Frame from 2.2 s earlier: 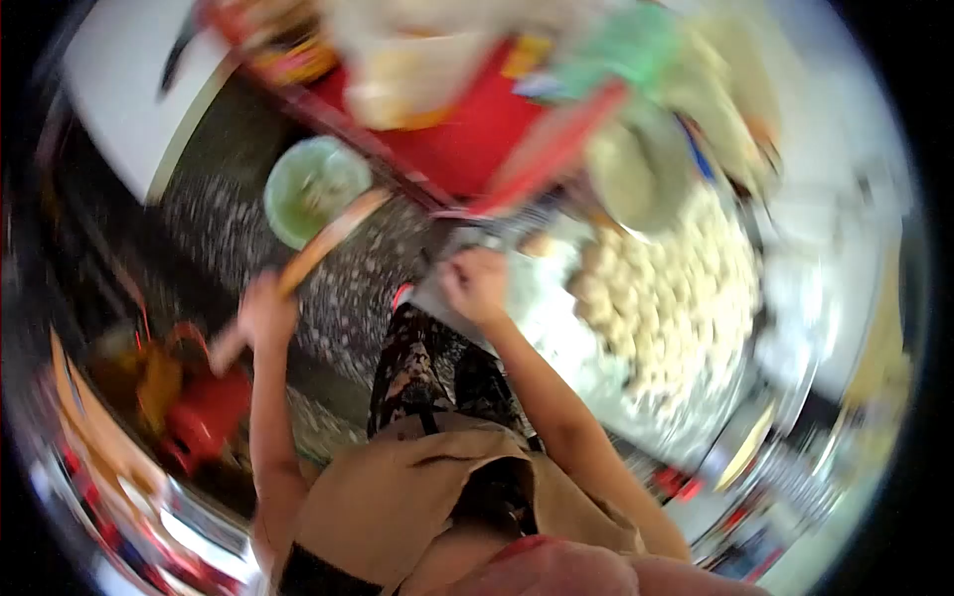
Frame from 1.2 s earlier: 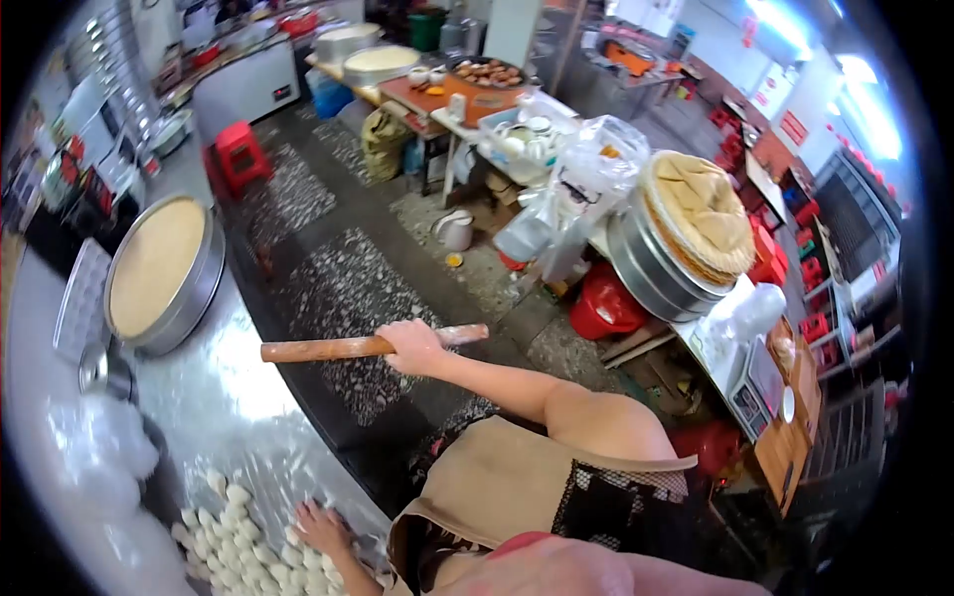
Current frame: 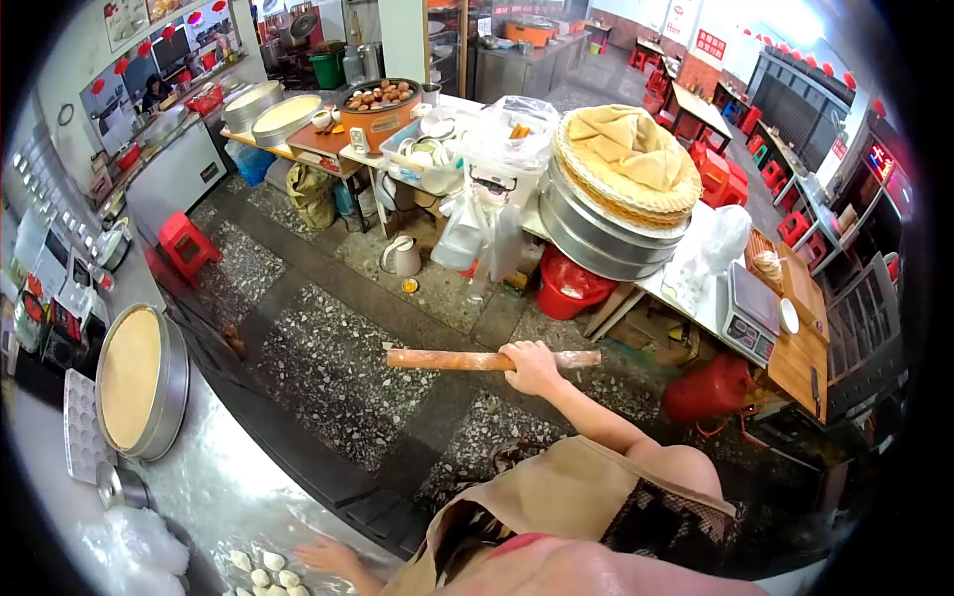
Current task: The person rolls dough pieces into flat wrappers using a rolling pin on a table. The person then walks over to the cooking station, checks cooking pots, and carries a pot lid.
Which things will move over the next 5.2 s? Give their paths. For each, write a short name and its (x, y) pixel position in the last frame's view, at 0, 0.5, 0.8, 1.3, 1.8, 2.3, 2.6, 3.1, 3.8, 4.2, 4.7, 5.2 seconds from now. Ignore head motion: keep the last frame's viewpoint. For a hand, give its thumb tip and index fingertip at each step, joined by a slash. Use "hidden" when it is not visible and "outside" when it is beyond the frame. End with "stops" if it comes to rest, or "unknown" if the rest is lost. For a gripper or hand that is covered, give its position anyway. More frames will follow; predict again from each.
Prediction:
wooden rolling pin: (493, 359) (581, 335) (594, 331) (518, 403) (341, 506) (281, 500) (279, 515) (271, 523) (278, 525) (286, 534) (283, 546) (293, 538)
white dough piece: (260, 590) (260, 590) (260, 590) (260, 590) (260, 590) (260, 590) (243, 577) (262, 570) (282, 575) (293, 577) (301, 580) (307, 582)
left hand: (313, 538)/(295, 550) outside outside (439, 589)/outside (438, 588)/(410, 594) (304, 559)/(289, 565) (270, 559)/(256, 570) (292, 550)/(277, 565) (282, 546)/(273, 552) (309, 564)/(310, 567) (315, 574)/(317, 578) (327, 571)/(327, 574)
right hand: (506, 372)/(501, 353) (593, 344)/(587, 327) (605, 342)/(599, 325) (542, 403)/(527, 389) (358, 496)/(337, 491) (284, 487)/(267, 487) (274, 504)/(269, 516) (292, 531)/(276, 536) (287, 536)/(279, 531) (290, 556)/(286, 545) (294, 570)/(288, 560) (305, 562)/(298, 553)

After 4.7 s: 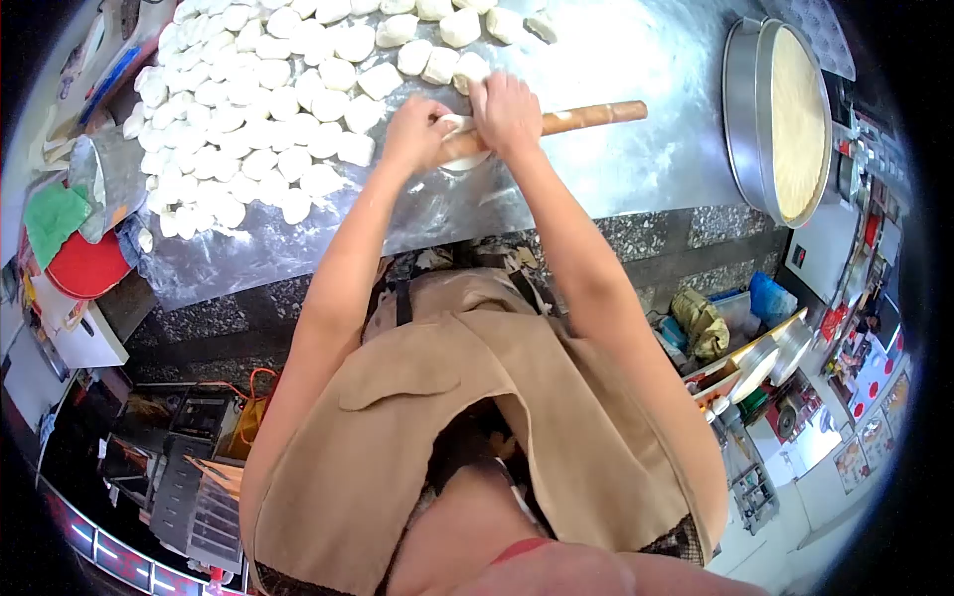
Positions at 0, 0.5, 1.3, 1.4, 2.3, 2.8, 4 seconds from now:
wooden rolling pin: (522, 130) (520, 172) (524, 149) (523, 188) (521, 156) (562, 174) (586, 164)
white dough piece: (461, 146) (453, 156) (449, 154) (438, 166) (426, 154) (501, 91) outside
left hand: (450, 131)/(442, 117) (441, 155)/(436, 142) (433, 147)/(422, 141) (425, 159)/(418, 153) (412, 130)/(405, 132) (488, 73)/(468, 53) (525, 121)/(519, 109)
right hand: (477, 103)/(496, 104) (477, 143)/(496, 140) (479, 120)/(492, 123) (481, 162)/(496, 161) (472, 129)/(483, 125) (540, 163)/(552, 158) (549, 124)/(559, 130)

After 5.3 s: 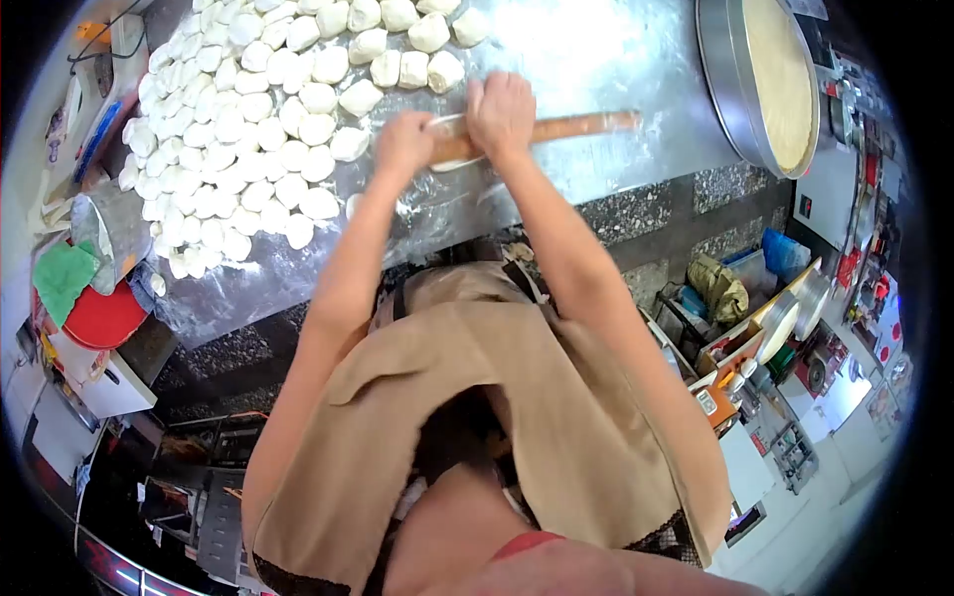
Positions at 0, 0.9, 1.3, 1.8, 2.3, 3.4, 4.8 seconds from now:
wooden rolling pin: (522, 134) (515, 153) (518, 141) (563, 150) (565, 152) (521, 141) (533, 183)
white dough piece: (452, 143) (432, 152) (428, 151) hidden hidden hidden hidden
white dough piece: (471, 25) (471, 25) (471, 25) (480, 28) (497, 143) (440, 134) (430, 120)
left hand: (442, 140)/(432, 130) (413, 151)/(406, 145) (427, 146)/(416, 135) (500, 50)/(489, 20) (492, 151)/(495, 124) (429, 133)/(419, 124) (419, 103)/(406, 90)
right hand: (472, 105)/(488, 110) (465, 139)/(480, 135) (462, 126)/(474, 119) (539, 143)/(548, 138) (522, 134)/(535, 133) (474, 108)/(489, 111) (483, 184)/(494, 170)

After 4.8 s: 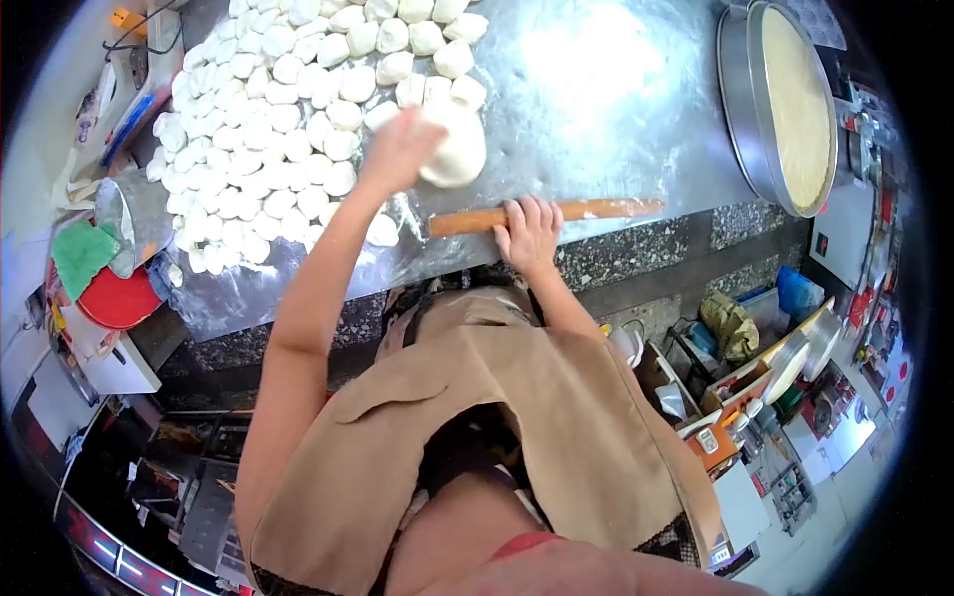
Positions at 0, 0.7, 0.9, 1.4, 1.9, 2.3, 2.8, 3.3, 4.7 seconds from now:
wooden rolling pin: (546, 213) (573, 184) (573, 185) (553, 152) (543, 190) (543, 156) (545, 187) (529, 161) (527, 177)
white dough piece: (450, 145) outside stops
white dough piece: (468, 92) (470, 97) (499, 149) (473, 149) (466, 172) (464, 158) (446, 168) (440, 149) (338, 30)
left hand: (440, 128)/(428, 114) (514, 123)/(500, 82) (506, 136)/(500, 111) (468, 138)/(462, 128) (451, 169)/(441, 162) (452, 157)/(444, 143) (433, 164)/(421, 161) (436, 161)/(423, 147) (149, 197)/(146, 183)
right hand: (497, 210)/(509, 198) (515, 182)/(528, 169) (517, 167)/(533, 161) (493, 107)/(510, 113) (494, 163)/(508, 156) (487, 127)/(500, 129) (486, 164)/(499, 163) (478, 127)/(487, 127) (484, 164)/(492, 163)

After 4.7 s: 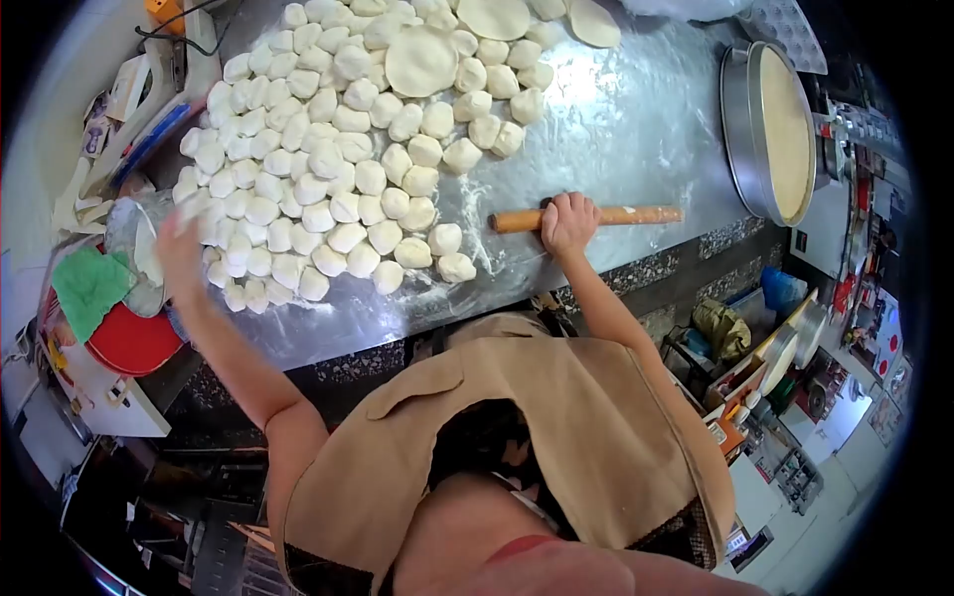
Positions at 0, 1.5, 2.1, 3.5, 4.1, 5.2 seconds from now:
wooden rolling pin: (587, 218) (616, 194) (606, 201) (609, 202) (603, 190) (621, 196)
white dough piece: (507, 139) (537, 186) (526, 188) (515, 194) (512, 190) hidden
white dough piece: (526, 106) (526, 106) (526, 106) (526, 106) (526, 106) (532, 180)
left hand: (188, 221)/(182, 205) (553, 188)/(551, 172) (534, 185)/(526, 179) (512, 189)/(504, 183) (523, 182)/(508, 169) (545, 182)/(540, 168)
right hand: (550, 205)/(556, 204) (572, 161)/(579, 165) (562, 169)/(573, 172) (556, 180)/(564, 177) (549, 175)/(559, 172) (579, 163)/(586, 164)

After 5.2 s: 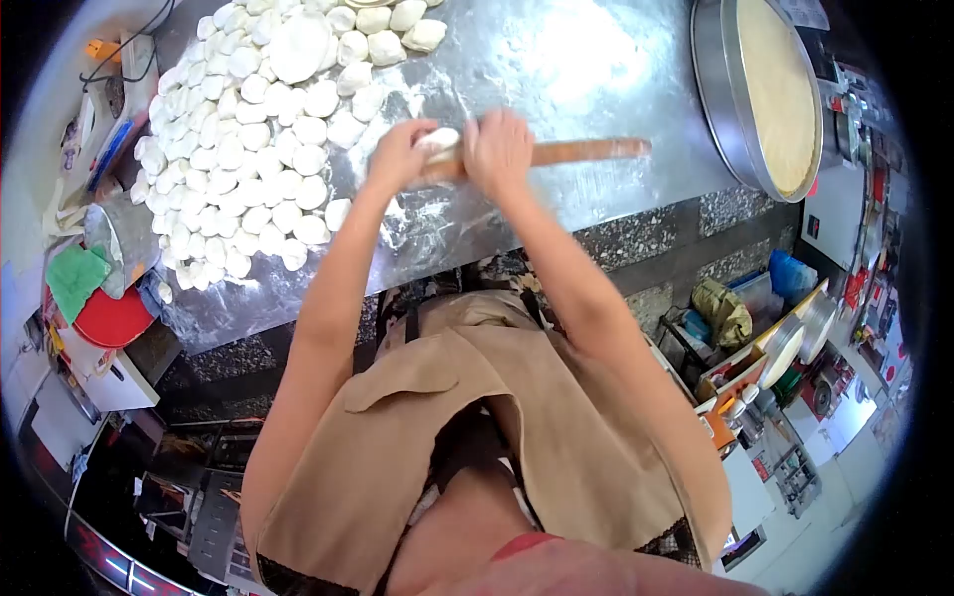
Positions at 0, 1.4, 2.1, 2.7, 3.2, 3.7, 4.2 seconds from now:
wooden rolling pin: (534, 155) (507, 169) (508, 150) (527, 174) (531, 170) (516, 140) (509, 164)
white dough piece: (438, 146) (429, 154) (416, 152) (371, 18) stops
white dough piece: (370, 101) (370, 101) (370, 101) (392, 106) (446, 151) (421, 149) (434, 155)
left hand: (440, 146)/(438, 132) (413, 164)/(406, 151) (394, 159)/(386, 144) (389, 123)/(397, 91) (447, 145)/(439, 121) (415, 143)/(408, 134) (416, 154)/(413, 149)
right hand: (475, 121)/(489, 122) (444, 151)/(460, 146) (440, 131)/(455, 126) (477, 176)/(487, 166) (470, 142)/(483, 143) (444, 110)/(461, 111) (445, 142)/(460, 142)

